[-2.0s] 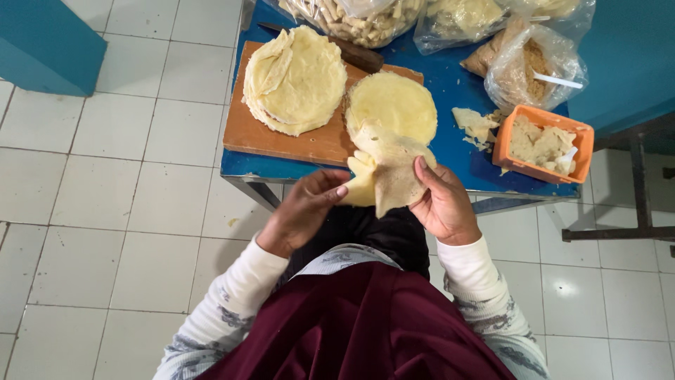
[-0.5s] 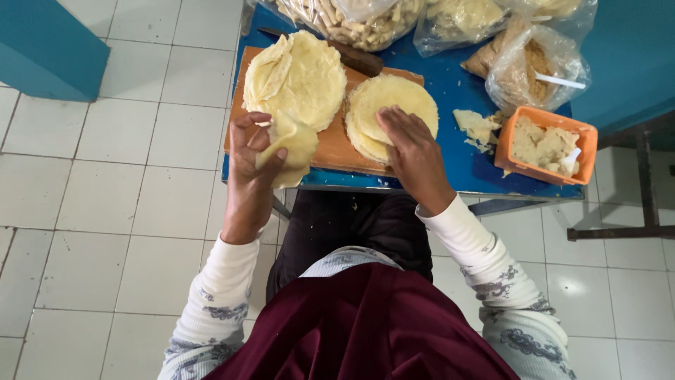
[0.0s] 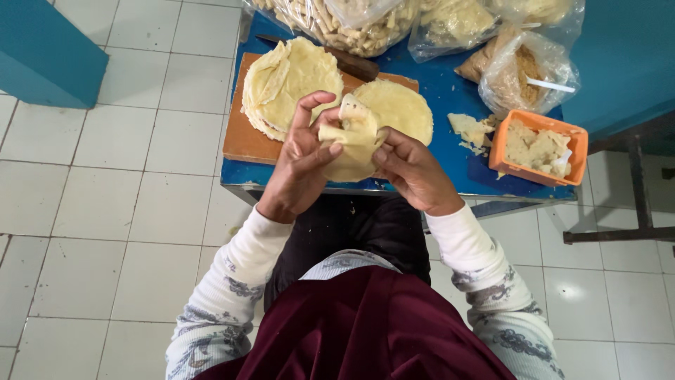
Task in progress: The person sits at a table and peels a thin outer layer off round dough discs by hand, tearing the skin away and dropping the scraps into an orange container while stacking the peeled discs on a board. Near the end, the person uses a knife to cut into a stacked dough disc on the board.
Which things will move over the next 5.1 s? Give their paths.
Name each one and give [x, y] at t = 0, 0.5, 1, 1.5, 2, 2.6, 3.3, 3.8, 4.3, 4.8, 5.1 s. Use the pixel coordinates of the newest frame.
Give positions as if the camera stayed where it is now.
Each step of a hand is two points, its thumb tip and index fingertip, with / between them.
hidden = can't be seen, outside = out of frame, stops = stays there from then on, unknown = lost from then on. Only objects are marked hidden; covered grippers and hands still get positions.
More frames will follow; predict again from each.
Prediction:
thin round dough sheet: [351, 142] [388, 149] [384, 128] stops
knife with wooden handle: [331, 55] [331, 55] [331, 55] [331, 55] [331, 55] [320, 50] [438, 104] [412, 141] [399, 142] [401, 142] [404, 139]
left hand: [343, 147]/[331, 96] [362, 129]/[345, 91] [362, 98]/[355, 79] [367, 86]/[365, 74] [397, 162]/[394, 121] [410, 175]/[406, 130] [390, 161]/[385, 112] [326, 128]/[333, 102] [328, 107]/[337, 78] [338, 120]/[346, 83] [362, 147]/[387, 109]
right hand: [380, 150]/[371, 145] [406, 144]/[411, 121] [397, 108]/[410, 88] [399, 104]/[413, 81] [407, 103]/[412, 75] [358, 67]/[350, 52] [493, 122]/[459, 117] [455, 176]/[436, 168] [422, 187]/[418, 153] [421, 193]/[415, 159] [424, 187]/[421, 151]

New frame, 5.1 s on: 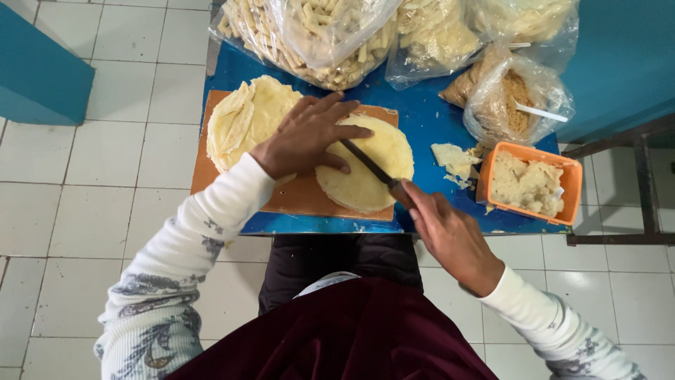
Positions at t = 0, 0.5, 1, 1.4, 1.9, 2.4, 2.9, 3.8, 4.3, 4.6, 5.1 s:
knife with wooden handle: [384, 177] [383, 175] [380, 169] [370, 162] [387, 169] [393, 176] [388, 174] [387, 176] [382, 175] [399, 193] [389, 182]
left hand: [348, 172]/[372, 132] [351, 176]/[375, 135] [350, 170]/[372, 128] [349, 170]/[372, 130] [352, 169]/[377, 127] [350, 165]/[377, 126] [358, 162]/[384, 123] [367, 187]/[386, 146] stops
right hand: [412, 214]/[406, 179] [408, 215]/[392, 172] [405, 203]/[388, 164] [394, 199]/[381, 160] [417, 208]/[399, 169] [423, 213]/[403, 174] [415, 211]/[398, 173] [414, 215]/[400, 174] [408, 213]/[393, 175] [424, 232]/[410, 193] [414, 221]/[401, 184]

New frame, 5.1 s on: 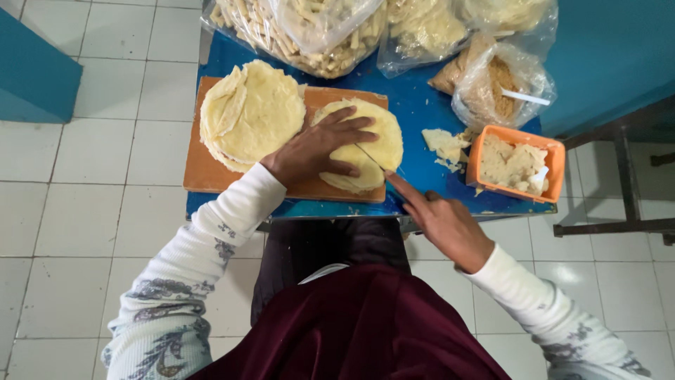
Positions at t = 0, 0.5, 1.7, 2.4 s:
knife with wooden handle: [381, 169] [402, 192] [330, 85] [315, 98]
left hand: [356, 177]/[378, 137] [360, 180]/[382, 142] [333, 140]/[324, 107] [348, 139]/[334, 109]
right hand: [406, 209]/[392, 172] [427, 232]/[416, 196] [353, 115]/[339, 82] [352, 125]/[331, 94]

